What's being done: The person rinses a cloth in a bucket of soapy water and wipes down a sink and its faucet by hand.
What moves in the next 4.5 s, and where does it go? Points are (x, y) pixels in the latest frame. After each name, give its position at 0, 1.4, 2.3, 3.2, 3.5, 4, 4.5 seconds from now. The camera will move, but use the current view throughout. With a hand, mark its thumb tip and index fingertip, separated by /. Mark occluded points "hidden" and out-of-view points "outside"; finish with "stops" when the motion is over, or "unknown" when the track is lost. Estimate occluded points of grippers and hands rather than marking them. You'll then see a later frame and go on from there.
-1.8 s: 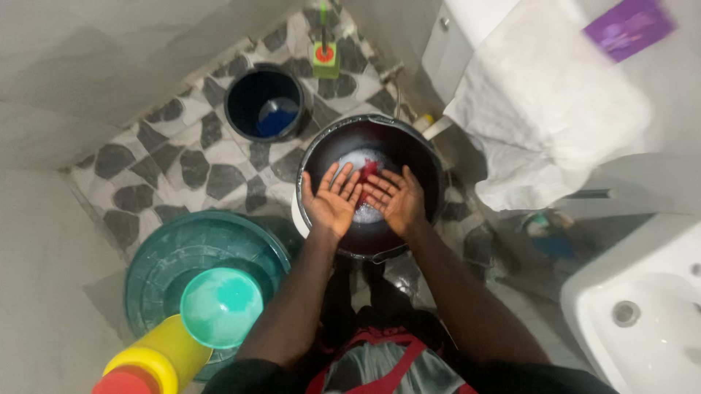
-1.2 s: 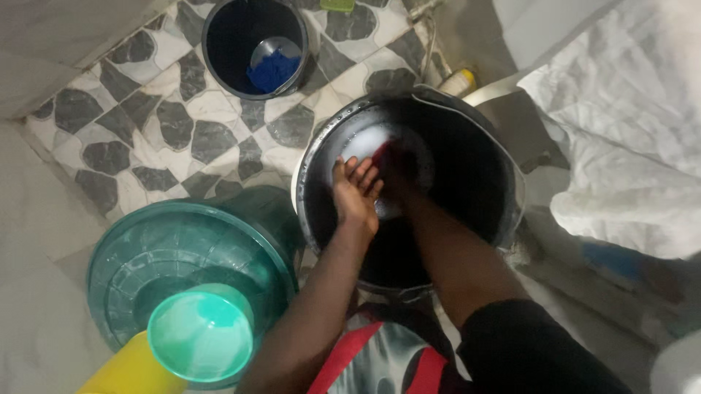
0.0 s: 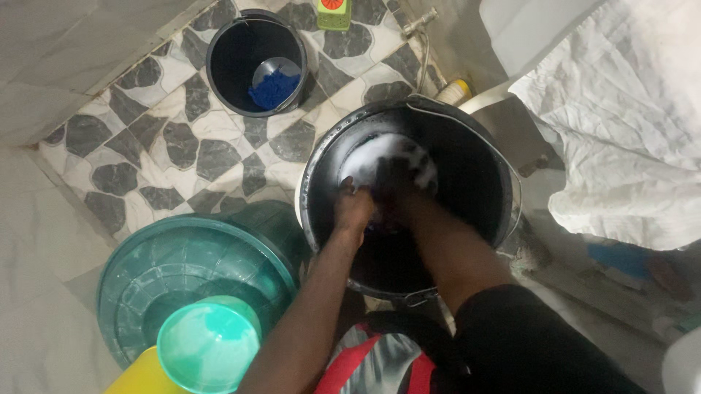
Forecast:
red mesh cloth: hidden (404, 230) (475, 228) outside (654, 328) (641, 332) (631, 339)
left hand: (363, 187)/(348, 176) (418, 177)/(408, 194) (500, 197)/(491, 193) (699, 333)/outside (661, 317)/(659, 310) (654, 321)/(668, 305) (661, 311)/(672, 290)
right hand: (371, 185)/(379, 188) (404, 208)/(390, 215) (491, 196)/(426, 205) (687, 327)/outside (647, 339)/(650, 341) (628, 345)/(633, 328) (637, 326)/(631, 321)

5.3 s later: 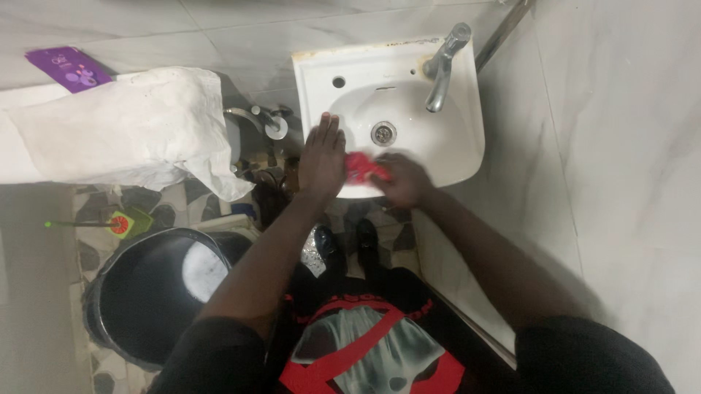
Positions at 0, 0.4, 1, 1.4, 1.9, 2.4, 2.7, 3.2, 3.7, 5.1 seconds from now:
red mesh cloth: (363, 169) (371, 156) (371, 131) (384, 144) (359, 155) (351, 152) (304, 86) (353, 74) (310, 115) (365, 120)
left hand: (338, 153)/(338, 129) (350, 165)/(355, 150) (364, 166)/(359, 153) (352, 166)/(351, 153) (360, 163)/(354, 155) (339, 143)/(332, 118) (312, 119)/(301, 95) (302, 134)/(305, 102) (304, 127)/(295, 102) (316, 155)/(332, 122)
right hand: (370, 180)/(374, 165) (367, 159)/(386, 163) (375, 144)/(382, 129) (382, 151)/(383, 138) (357, 169)/(362, 168) (347, 114)/(340, 134) (307, 109)/(299, 91) (347, 80)/(361, 66) (311, 134)/(307, 124) (355, 138)/(358, 129)

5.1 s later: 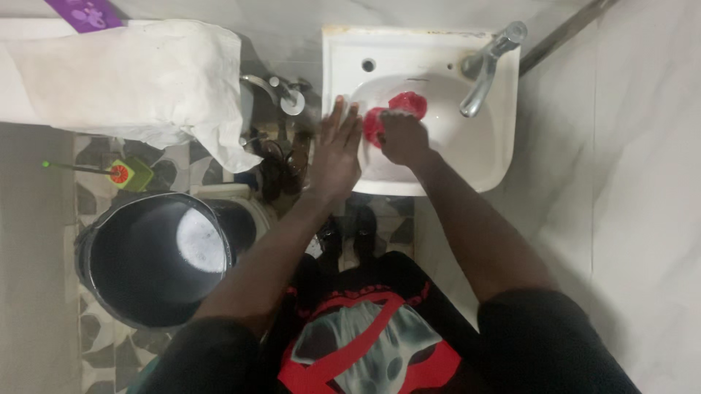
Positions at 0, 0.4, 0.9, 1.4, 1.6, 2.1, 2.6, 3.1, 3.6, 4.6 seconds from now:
red mesh cloth: (394, 113) (423, 120) (409, 167) (377, 136) (377, 173) (422, 158) (416, 162) (409, 155) (433, 153) (435, 148)
left hand: (341, 144)/(363, 112) (356, 155)/(373, 129) (353, 146)/(364, 122) (360, 139)/(361, 121) (361, 136)/(359, 122) (362, 140)/(361, 126) (361, 144)/(357, 133) (360, 146)/(358, 133) (358, 154)/(356, 139) (422, 183)/(417, 139)
right hand: (381, 131)/(384, 122) (414, 143)/(428, 113) (398, 156)/(407, 164) (346, 165)/(353, 167) (369, 180)/(373, 175) (405, 163)/(412, 160) (416, 174)/(420, 166) (356, 171)/(368, 164) (426, 153)/(416, 149) (432, 140)/(428, 134)

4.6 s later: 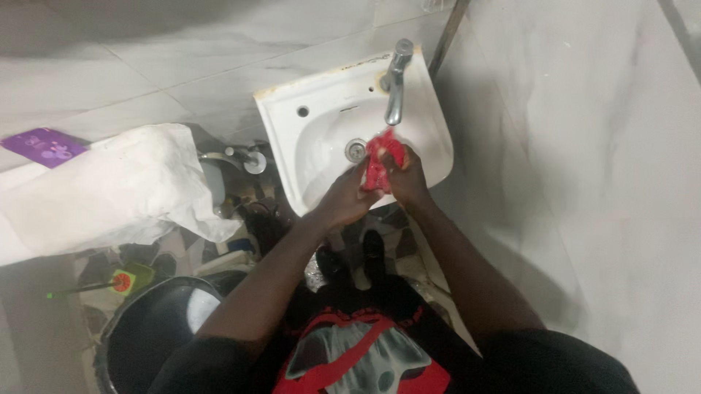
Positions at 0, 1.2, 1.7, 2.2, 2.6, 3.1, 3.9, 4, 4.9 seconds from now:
red mesh cloth: (383, 159) (384, 60) (394, 73) (405, 69) (405, 82) (395, 66) (399, 102) (396, 105) (397, 146)
left hand: (380, 195)/(367, 155) (384, 102)/(386, 95) (369, 90)/(369, 90) (389, 78)/(392, 50) (382, 74)/(382, 57) (369, 96)/(372, 81) (377, 140)/(377, 132) (377, 140)/(375, 131) (390, 192)/(385, 180)
right hand: (375, 153)/(375, 148) (384, 64)/(387, 47) (401, 33)/(414, 32) (428, 47)/(406, 38) (401, 114)/(411, 80) (380, 63)/(386, 54) (388, 104)/(390, 95) (388, 107)/(388, 101) (382, 144)/(384, 138)

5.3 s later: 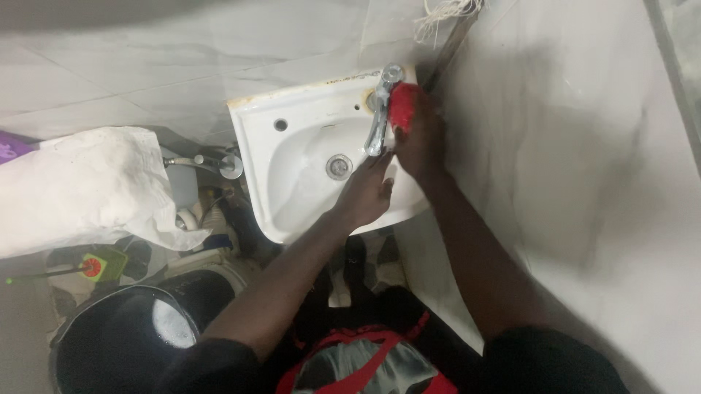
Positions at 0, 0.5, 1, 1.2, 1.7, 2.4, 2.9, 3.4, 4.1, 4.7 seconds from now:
red mesh cloth: (402, 106) (398, 116) (395, 128) (389, 137) (397, 115) (318, 228) (325, 165) (381, 168) (336, 195) (271, 92)
left hand: (390, 180)/(390, 149) (383, 176)/(385, 140) (378, 175)/(376, 135) (377, 179)/(377, 139) (375, 185)/(381, 141) (317, 180)/(325, 169) (320, 208)/(321, 191) (311, 196)/(313, 182) (324, 177)/(326, 170) (256, 127)/(266, 128)
right hand: (397, 130)/(419, 97) (398, 141)/(400, 113) (381, 146)/(406, 108) (385, 147)/(391, 122) (374, 146)/(396, 114) (314, 214)/(327, 208) (327, 203)/(335, 168) (379, 193)/(387, 171) (347, 174)/(342, 181) (257, 101)/(275, 99)

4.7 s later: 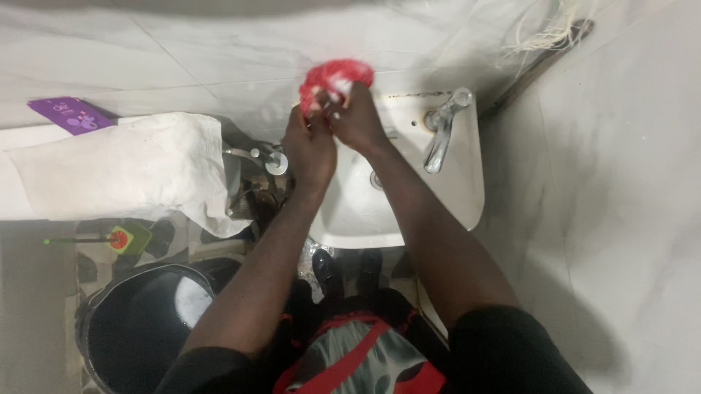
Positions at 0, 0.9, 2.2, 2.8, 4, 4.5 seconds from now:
red mesh cloth: (334, 81) (313, 72) (342, 97) (342, 52) (388, 55) (415, 68)
left hand: (316, 111)/(322, 115) (314, 126)/(332, 118) (326, 102)/(334, 103) (309, 81)/(329, 86) (320, 89)/(337, 89) (360, 95)/(367, 79)
right hand: (321, 87)/(334, 89) (305, 64)/(336, 55) (354, 109)/(354, 108) (336, 58)/(346, 66) (342, 95)/(378, 58) (380, 106)/(418, 84)

